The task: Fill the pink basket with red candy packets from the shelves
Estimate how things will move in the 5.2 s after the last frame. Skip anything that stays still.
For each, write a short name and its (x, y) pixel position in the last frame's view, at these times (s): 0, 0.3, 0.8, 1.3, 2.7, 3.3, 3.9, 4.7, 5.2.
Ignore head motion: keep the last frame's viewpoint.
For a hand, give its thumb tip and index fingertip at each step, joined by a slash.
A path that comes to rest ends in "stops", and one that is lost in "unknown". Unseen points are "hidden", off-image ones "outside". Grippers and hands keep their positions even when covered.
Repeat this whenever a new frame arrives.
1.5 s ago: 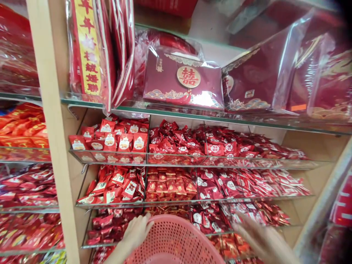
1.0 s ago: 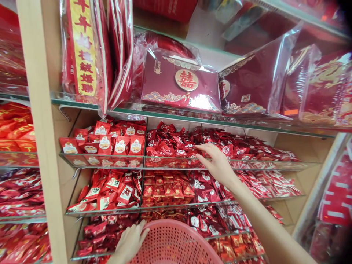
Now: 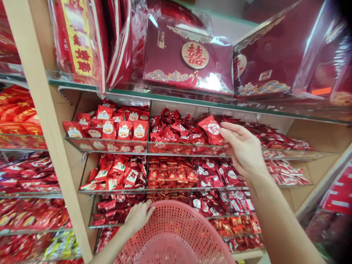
pink plastic basket: (172, 241) outside outside (177, 242) (173, 262) outside outside outside outside
red candy packet with round white label: (212, 130) (165, 242) (168, 247) (176, 238) stops
red candy packet with round white label: hidden hidden hidden hidden (180, 222) (182, 238) (187, 220) (191, 224) (186, 242)
left hand: (153, 207)/(151, 204) (162, 206)/(152, 208) (166, 207)/(155, 209) (164, 206)/(157, 208) (166, 207)/(157, 208) (168, 208)/(159, 207) (184, 221)/(184, 228) (181, 218)/(179, 222) (172, 211)/(174, 203)
right hand: (219, 134)/(219, 127) (171, 230)/(170, 225) (171, 240)/(171, 239) (177, 203)/(170, 197) (186, 218)/(190, 223) (185, 234)/(191, 238) (194, 219)/(195, 222) (196, 233)/(201, 231) (194, 252)/(196, 254)

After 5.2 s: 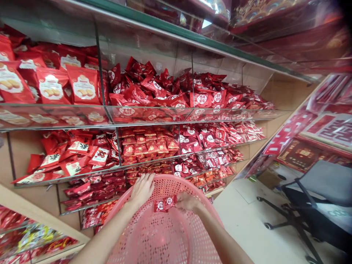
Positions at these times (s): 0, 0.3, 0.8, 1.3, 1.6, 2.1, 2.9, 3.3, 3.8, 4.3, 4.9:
pink plastic basket: (162, 226) (165, 219) (167, 196) (166, 191) (166, 191) (167, 191) (167, 193) (167, 194) (170, 217) (166, 229) (170, 236)
handful of red candy packets: hidden hidden hidden hidden hidden (157, 82) (150, 73) (150, 69) (187, 124) (168, 197) (169, 196)

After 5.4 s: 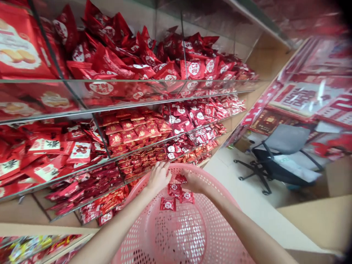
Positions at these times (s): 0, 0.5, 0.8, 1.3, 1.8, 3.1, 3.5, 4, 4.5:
pink plastic basket: (179, 221) (222, 214) (245, 209) (263, 203) (251, 180) (267, 153) (265, 147) (246, 137) (244, 138)
handful of red candy packets: (177, 186) (212, 184) (233, 183) (257, 182) (249, 168) (257, 142) (255, 141) (241, 140) (243, 135)
left hand: (170, 170)/(171, 162) (208, 167)/(206, 161) (231, 164)/(228, 158) (254, 163)/(252, 159) (244, 150)/(242, 147) (252, 131)/(248, 129) (251, 129)/(247, 127) (239, 128)/(236, 126) (234, 128)/(230, 125)

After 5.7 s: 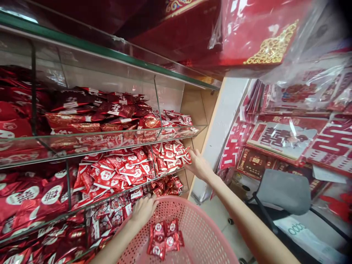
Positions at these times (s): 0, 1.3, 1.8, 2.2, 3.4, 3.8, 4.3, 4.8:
pink plastic basket: (176, 236) (181, 242) (182, 253) (177, 263) (186, 252) stops
red candy packet with white ends: hidden (184, 152) (194, 157) (160, 250) outside stops
left hand: (158, 200)/(156, 197) (160, 198)/(156, 193) (160, 198)/(157, 195) (163, 200)/(160, 197) (165, 205)/(161, 203) stops
right hand: (186, 163)/(187, 152) (191, 153)/(186, 150) (202, 162)/(197, 161) (164, 242)/(165, 247) (185, 178)/(182, 173) (188, 160)/(184, 148) (190, 155)/(186, 153) (193, 154)/(188, 155)

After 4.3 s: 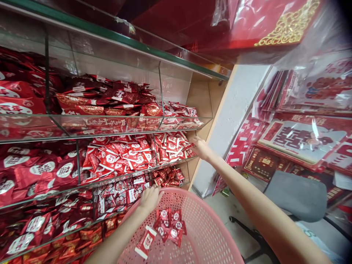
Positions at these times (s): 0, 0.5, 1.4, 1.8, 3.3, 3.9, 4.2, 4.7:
pink plastic basket: (180, 233) (180, 235) (173, 247) (170, 252) (173, 260) (171, 255) (171, 254) (171, 247)
red candy packet with white ends: hidden (193, 148) (169, 203) (147, 238) (153, 254) stops
right hand: (191, 147)/(188, 145) (194, 146)/(189, 147) (183, 194)/(177, 192) (151, 227)/(149, 226) (165, 257)/(168, 256) (159, 242)/(149, 233) (157, 236)/(147, 226) (154, 235)/(147, 226)

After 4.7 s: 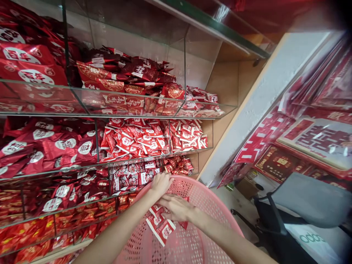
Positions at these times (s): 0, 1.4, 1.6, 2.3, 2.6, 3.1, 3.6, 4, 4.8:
pink plastic basket: (179, 227) (186, 215) (185, 216) (182, 232) (182, 236) (179, 237) (179, 238) (181, 235) (178, 229)
red candy packet with white ends: hidden hidden (186, 128) (179, 194) (171, 224) (167, 223) (165, 226) stops
right hand: (164, 215)/(157, 206) (182, 135)/(180, 123) (184, 132)/(181, 125) (186, 195)/(180, 189) (175, 223)/(168, 222) (171, 216)/(165, 216) (174, 197)/(173, 199) (159, 197)/(158, 198) (176, 179)/(179, 189)

